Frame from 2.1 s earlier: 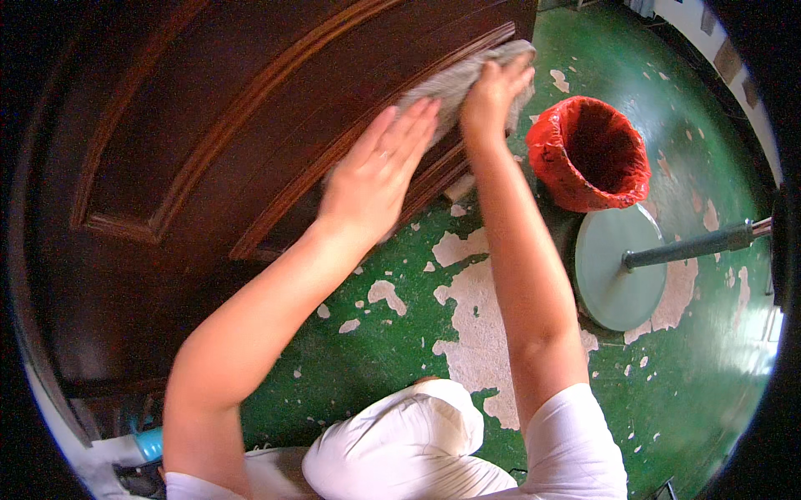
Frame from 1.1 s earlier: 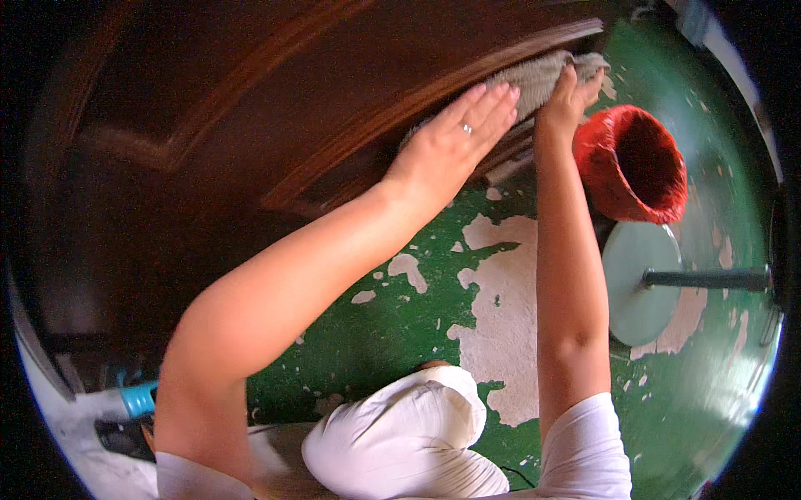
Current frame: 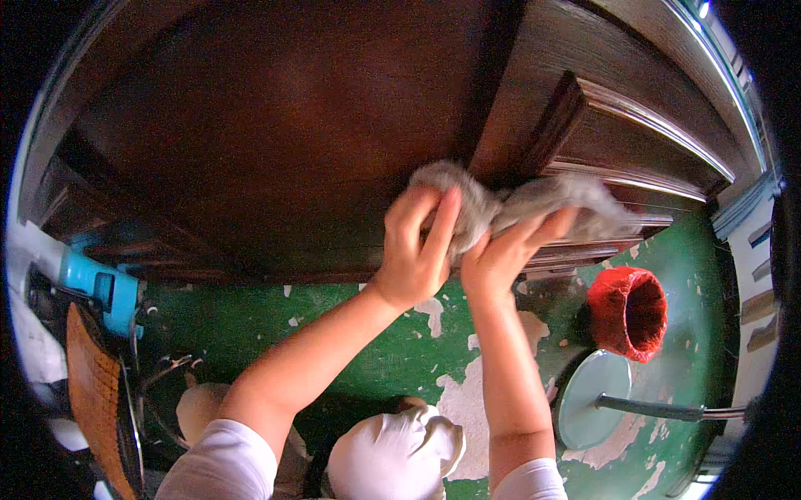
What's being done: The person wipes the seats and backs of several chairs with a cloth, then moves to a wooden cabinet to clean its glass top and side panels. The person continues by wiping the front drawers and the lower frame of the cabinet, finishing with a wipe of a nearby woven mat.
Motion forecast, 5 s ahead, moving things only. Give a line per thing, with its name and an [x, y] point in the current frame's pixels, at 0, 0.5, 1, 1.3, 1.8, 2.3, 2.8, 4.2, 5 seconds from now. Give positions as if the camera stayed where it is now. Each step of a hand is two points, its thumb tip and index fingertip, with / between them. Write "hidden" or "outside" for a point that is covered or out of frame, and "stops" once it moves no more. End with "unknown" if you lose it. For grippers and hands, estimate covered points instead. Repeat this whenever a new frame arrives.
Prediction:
grey cleaning cloth: [507, 207] [589, 95] [482, 240] [517, 247] [590, 248] [502, 263] [514, 259] [346, 95] [259, 165]
left hand: [453, 233]/[457, 189] [536, 181]/[523, 71] [424, 263]/[424, 241] [442, 271]/[463, 262] [540, 264]/[567, 252] [434, 283]/[458, 270] [440, 282]/[471, 268] [263, 171]/[221, 109] [264, 249]/[223, 172]
right hand: [483, 214]/[545, 185] [536, 100]/[604, 54] [452, 255]/[478, 226] [500, 237]/[550, 224] [623, 237]/[626, 244] [516, 247]/[541, 261] [545, 250]/[553, 264] [318, 130]/[393, 45] [280, 204]/[284, 134]

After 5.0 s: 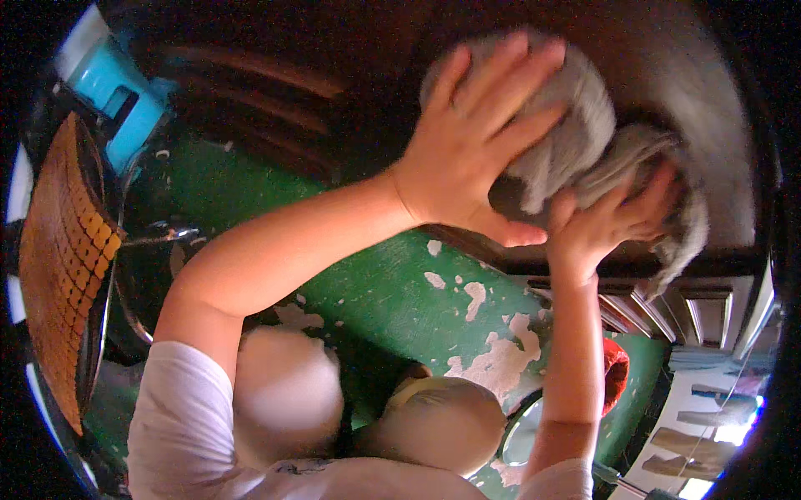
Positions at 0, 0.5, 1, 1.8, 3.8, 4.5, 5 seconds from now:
grey cleaning cloth: [588, 150] [419, 213] [497, 271] [369, 217] [138, 20] outside hidden
left hand: [539, 226]/[548, 113] [390, 228]/[384, 214] [468, 272]/[470, 259] [340, 230]/[343, 215] [173, 22]/[142, 42] [363, 80]/[349, 54] outside
right hand: [547, 180]/[617, 148] [412, 221]/[404, 205] [489, 279]/[496, 265] [376, 239]/[374, 199] [143, 28]/[126, 16] [309, 23]/outside unknown

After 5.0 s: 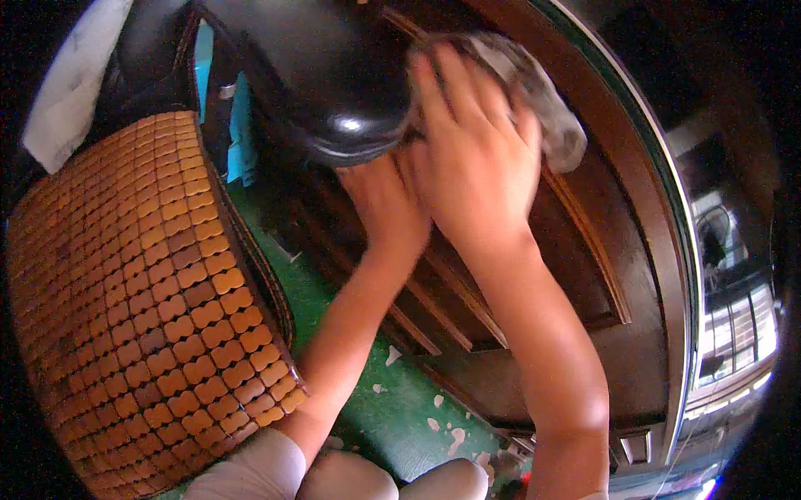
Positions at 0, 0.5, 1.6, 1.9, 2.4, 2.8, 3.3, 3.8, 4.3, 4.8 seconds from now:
grey cleaning cloth: [507, 81] [337, 132] [413, 333] [341, 262] [428, 339] [419, 274] [437, 297] [317, 228] [322, 236] [395, 342]
left hand: [417, 148]/[386, 118] [353, 185]/[315, 167] [393, 355]/[386, 322] [326, 280]/[320, 259] [411, 335]/[380, 303] [391, 242]/[345, 217] [412, 280]/[389, 247] [275, 197]/[255, 184] [280, 192]/[287, 189] [354, 306]/[331, 296]
right hand: [430, 136]/[425, 61] [320, 174]/[325, 131] [403, 345]/[403, 327] [334, 288]/[331, 275] [413, 383]/[421, 358] [441, 309]/[430, 277] [456, 325]/[448, 294] [333, 292]/[324, 266] [329, 271]/[330, 253] [407, 367]/[407, 365]

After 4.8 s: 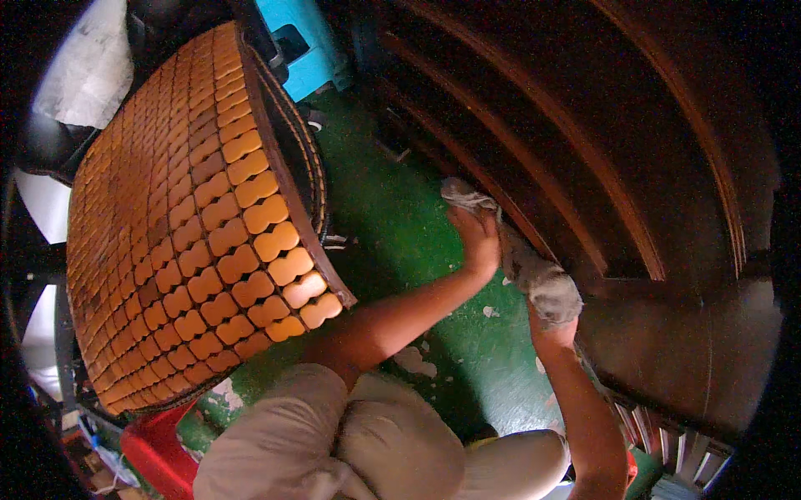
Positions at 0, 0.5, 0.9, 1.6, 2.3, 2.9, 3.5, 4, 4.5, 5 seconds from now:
grey cleaning cloth: [523, 260] [491, 239] [594, 288] [544, 290] [580, 372] [687, 427] [664, 432] [649, 436] [622, 406] [627, 415]
left hand: [481, 213]/[457, 201] [460, 189]/[435, 175] [561, 284]/[548, 242] [521, 300]/[533, 296] [571, 370]/[577, 365] [661, 446]/[679, 436] [647, 432]/[654, 442] [635, 438]/[641, 446] [607, 406]/[613, 413] [611, 416]/[617, 420]
right hand: [531, 292]/[531, 290] [501, 272]/[495, 249] [594, 307]/[610, 291] [538, 324]/[538, 315] [581, 383]/[592, 372] [670, 424]/[681, 435] [654, 434]/[664, 445] [639, 438]/[647, 448] [610, 414]/[628, 419] [618, 425]/[627, 430]

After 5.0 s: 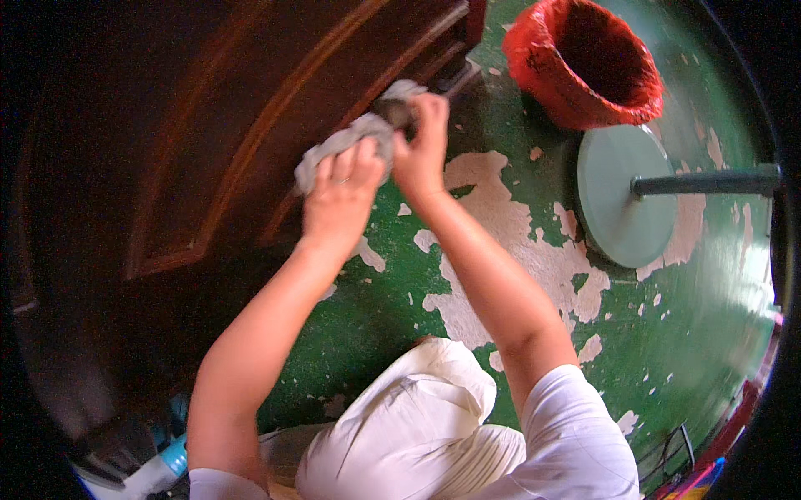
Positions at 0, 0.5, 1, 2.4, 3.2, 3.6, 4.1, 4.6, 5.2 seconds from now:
grey cleaning cloth: [363, 135] [431, 115] [415, 149] [315, 271] [269, 394] [228, 408] [223, 386] [231, 377] [154, 435]
left hand: [364, 179]/[371, 160] [428, 129]/[405, 130] [380, 181]/[380, 177] [283, 294]/[286, 286] [246, 387]/[263, 368] [225, 417]/[224, 413] [218, 392]/[221, 393] [231, 380]/[232, 384] [167, 432]/[159, 447]
right hand: [400, 131]/[408, 103] [467, 59]/[467, 46] [476, 71]/[488, 65] [327, 235]/[342, 211] [270, 403]/[251, 386] [206, 405]/[198, 408] [189, 387]/[179, 387] [195, 389]/[181, 389] [146, 438]/[131, 448]

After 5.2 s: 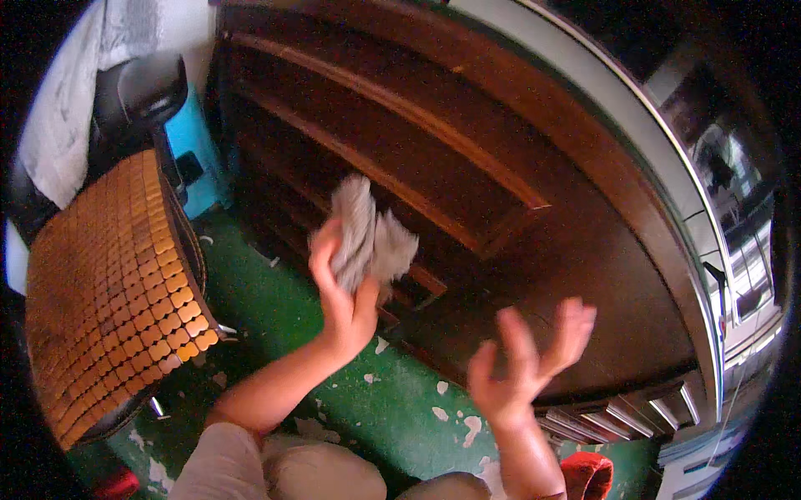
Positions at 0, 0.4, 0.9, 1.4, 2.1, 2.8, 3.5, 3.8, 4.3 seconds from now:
grey cleaning cloth: [365, 240] [417, 257] [452, 28] [690, 285] [711, 342] [702, 223] [656, 231] [461, 93] [119, 110]
left hand: [371, 276]/[335, 234] [419, 288]/[437, 281] [469, 88]/outside [716, 212]/[699, 193] [645, 259]/[675, 204] [641, 306]/[670, 232] [652, 356]/[671, 280] [642, 473]/[671, 303] [91, 198]/[154, 212]
right hand: [500, 343]/[507, 312] [640, 322]/[696, 274] [632, 298]/[657, 280] [649, 338]/[738, 225] [724, 325]/[726, 298] [703, 257]/[703, 205] [658, 281]/[665, 230] [473, 164]/[474, 76] [129, 123]/[129, 86]

